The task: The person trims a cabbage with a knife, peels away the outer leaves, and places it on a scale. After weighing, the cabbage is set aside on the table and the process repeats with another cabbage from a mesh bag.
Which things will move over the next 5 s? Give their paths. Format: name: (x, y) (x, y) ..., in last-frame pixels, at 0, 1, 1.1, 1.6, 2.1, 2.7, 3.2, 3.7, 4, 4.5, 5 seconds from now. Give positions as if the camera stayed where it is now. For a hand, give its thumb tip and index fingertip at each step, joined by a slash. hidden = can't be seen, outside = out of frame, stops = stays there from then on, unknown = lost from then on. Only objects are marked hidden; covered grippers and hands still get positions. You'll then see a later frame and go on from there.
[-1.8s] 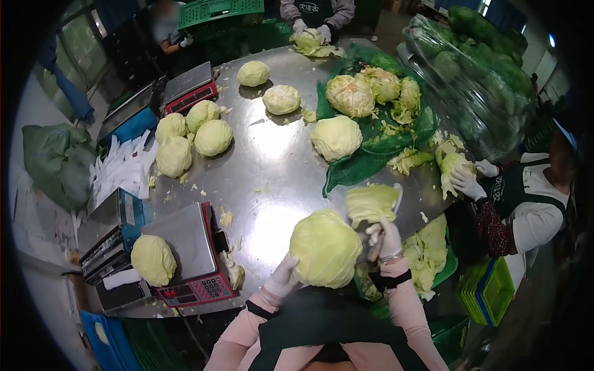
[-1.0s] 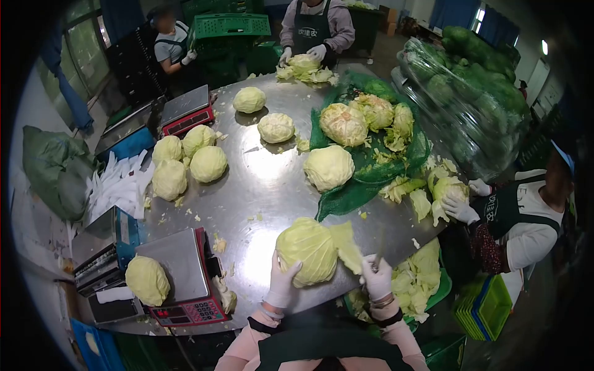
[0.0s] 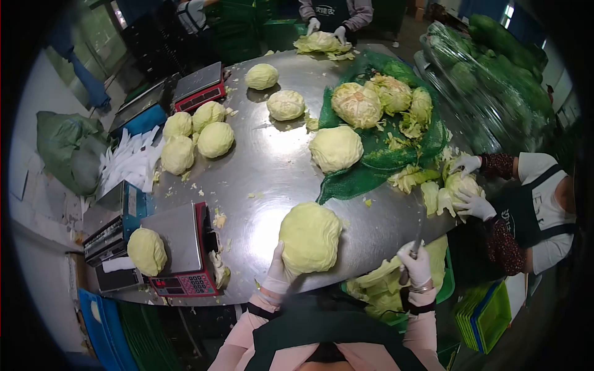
curved knife: (415, 246) (316, 243) (320, 244) (312, 264) (311, 265) (316, 258) (307, 233) (335, 232) (338, 229) (332, 226) (323, 222)
large pale green cabbage: (310, 238) (292, 258) (291, 258) (294, 259) (293, 259) (293, 258) (294, 257) (292, 258) (276, 237) (288, 237) (292, 251)
cabbage leaf: hidden hidden hidden hidden hidden hidden hidden (327, 248) (316, 251) (386, 286) hidden
left hand: (283, 242)/(299, 235) (285, 285)/(280, 260) (279, 274)/(253, 250) (287, 264)/(261, 247) (288, 267)/(261, 248) (287, 263)/(262, 246) (290, 266)/(264, 246) (298, 286)/(294, 255) (274, 258)/(260, 229) (254, 240)/(280, 229) (254, 256)/(277, 240)
right hand: (399, 252)/(403, 252) (313, 254)/(310, 250) (316, 260)/(315, 253) (319, 273)/(321, 280) (316, 275)/(319, 277) (324, 265)/(329, 265) (305, 249)/(318, 231) (330, 245)/(335, 239) (330, 246)/(332, 242) (396, 247)/(405, 238) (328, 239)/(330, 225)

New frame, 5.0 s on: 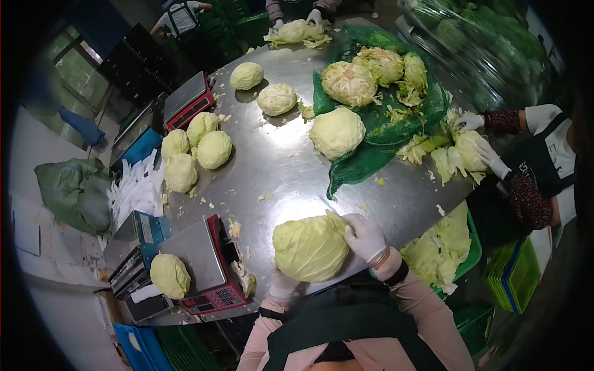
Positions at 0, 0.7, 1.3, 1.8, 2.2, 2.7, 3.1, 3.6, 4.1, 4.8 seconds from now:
curved knife: (337, 213) (379, 224) (413, 224) (420, 212) (367, 202) (302, 190) (194, 177) (202, 181) (273, 224) (394, 196)
large pale green cabbage: (311, 248) (342, 230) (368, 232) (381, 223) (378, 201) (278, 207) (189, 195) (180, 204) stops
torn strip of cabbage leaf: hidden hidden hidden (337, 235) (330, 249) (322, 263) (322, 263) (322, 263) hidden hidden
left hand: (273, 261)/(294, 240) (317, 242)/(301, 213) (341, 233)/(335, 204) (335, 243)/(327, 238) (341, 245)/(320, 212) (273, 277)/(271, 265) (237, 290)/(240, 274) (211, 303)/(219, 285) (233, 283)/(242, 272) (314, 252)/(309, 236)
right hand: (346, 230)/(345, 215) (372, 243)/(360, 233) (394, 252)/(392, 233) (410, 237)/(396, 225) (408, 210)/(383, 211) (297, 204)/(295, 208) (187, 188)/(193, 185) (197, 189)/(201, 184) (266, 232)/(267, 231) (383, 208)/(380, 203)

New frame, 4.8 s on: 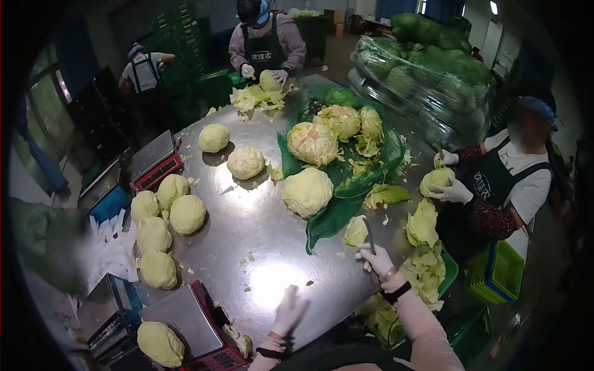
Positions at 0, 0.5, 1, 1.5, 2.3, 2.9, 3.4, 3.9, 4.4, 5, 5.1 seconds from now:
curved knife: (370, 239) (352, 232) (335, 225) (317, 218) (288, 257) (236, 300) (178, 316) (246, 319) hidden hidden hidden
pale yellow cabbage: (307, 192) (307, 192) (288, 202) (273, 235) (259, 280) (218, 333) (166, 336) stops
left hand: (306, 303)/(297, 290) (290, 275)/(287, 268) (277, 226)/(260, 225) (260, 243)/(256, 239) (272, 308)/(231, 282) (210, 360)/(205, 342) (161, 348)/(156, 341) outside (235, 365)/(233, 352) (242, 310)/(221, 312) (239, 310)/(216, 312)
right hand: (362, 252)/(359, 248) (321, 191)/(323, 195) (301, 225)/(306, 201) (309, 234)/(308, 227) (290, 242)/(279, 266) (237, 318)/(225, 296) (175, 327)/(176, 319) (241, 335)/(244, 323) (375, 312)/(384, 298) (354, 307)/(355, 300) (359, 298)/(358, 292)

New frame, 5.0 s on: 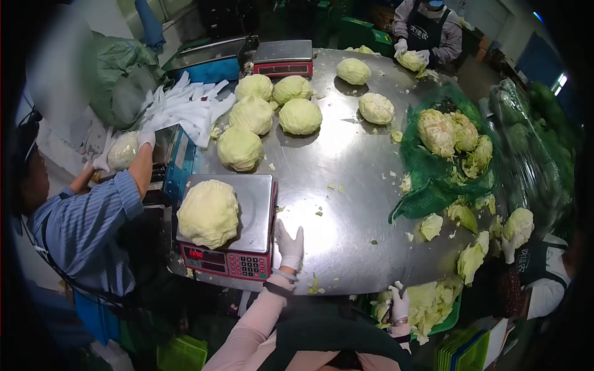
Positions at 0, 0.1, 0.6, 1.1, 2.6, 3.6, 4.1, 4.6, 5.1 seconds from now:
curved knife: hidden hidden (421, 248) (425, 251) (392, 112) (346, 178) (338, 226) (401, 254) (457, 278)
small pale cabbage: (376, 108) (376, 108) (376, 108) (376, 108) (370, 105) (329, 220) (293, 232) (312, 239) (334, 220)
broad cabbage leaf: hidden hidden hidden hidden hidden hidden hidden (367, 256) (413, 309)
left hand: (302, 229)/(278, 219) (299, 228)/(275, 217) (351, 264)/(346, 250) (383, 285)/(387, 272) (339, 232)/(336, 222) (303, 230)/(304, 212) (270, 249)/(271, 226) (292, 243)/(317, 241) (310, 230)/(325, 218)
right hand: (393, 288)/(395, 282) (401, 283)/(401, 278) (413, 256)/(410, 252) (418, 256)/(414, 252) (380, 106)/(380, 111) (350, 197)/(335, 195) (315, 248)/(322, 228) (392, 277)/(376, 259) (444, 287)/(449, 279)

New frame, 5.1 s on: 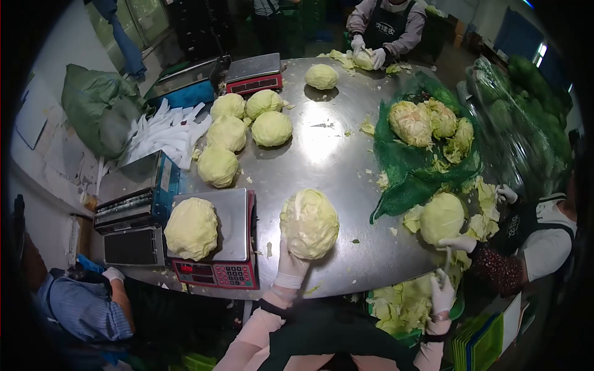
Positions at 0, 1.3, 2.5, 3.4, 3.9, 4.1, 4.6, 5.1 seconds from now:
curved knife: (446, 267) (343, 234) (303, 221) (315, 170) (418, 176) (411, 173) (382, 180) (333, 192)
small pale cabbage: (309, 224) (300, 237) (295, 259) (260, 164) stops
pale green cabbage: (443, 219) (443, 219) (443, 219) (443, 219) (383, 174) (384, 174) (339, 182) (286, 190)
left hand: (282, 235)/(297, 223) (288, 263)/(261, 242) (274, 237)/(306, 238) (256, 241)/(282, 245) (341, 198)/(351, 201) (357, 183)/(357, 187) (332, 186)/(353, 184) (271, 192)/(280, 181)
right hand: (433, 278)/(439, 269) (324, 260)/(330, 232) (310, 248)/(292, 240) (306, 180)/(309, 177) (405, 177)/(410, 176) (402, 176)/(403, 174) (370, 219)/(373, 197) (330, 212)/(325, 192)

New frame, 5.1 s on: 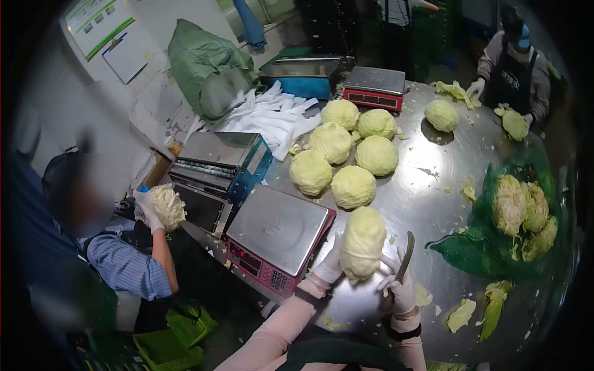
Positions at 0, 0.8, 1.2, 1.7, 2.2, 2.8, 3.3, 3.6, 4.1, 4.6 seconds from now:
curved knife: (406, 260) (372, 182) (379, 194) (393, 330) (423, 340) (500, 314) (533, 199) (530, 193) (520, 193) hidden
pale green cabbage: (363, 243) (351, 161) stops
cabbage with browned leaves: (509, 204) (509, 204) (509, 204) (509, 204) (509, 204) (509, 204) (509, 204) (505, 205) (491, 204) (484, 204)
left hand: (348, 235)/(362, 225) (175, 220)/(180, 203) (194, 228)/(206, 211) (275, 257)/(302, 257) (388, 300)/(388, 281) (459, 298)/(462, 284) (489, 231)/(487, 230) (488, 222)/(486, 224) (488, 220)/(475, 203) (469, 213)/(460, 221)
right hand: (391, 280)/(399, 253) (367, 162)/(364, 162) (363, 183)/(363, 190) (376, 330)/(376, 324) (406, 352)/(409, 344) (486, 325)/(489, 318) (526, 208)/(525, 205) (525, 197)/(524, 201) (512, 200)/(511, 196) (504, 207)/(507, 193)

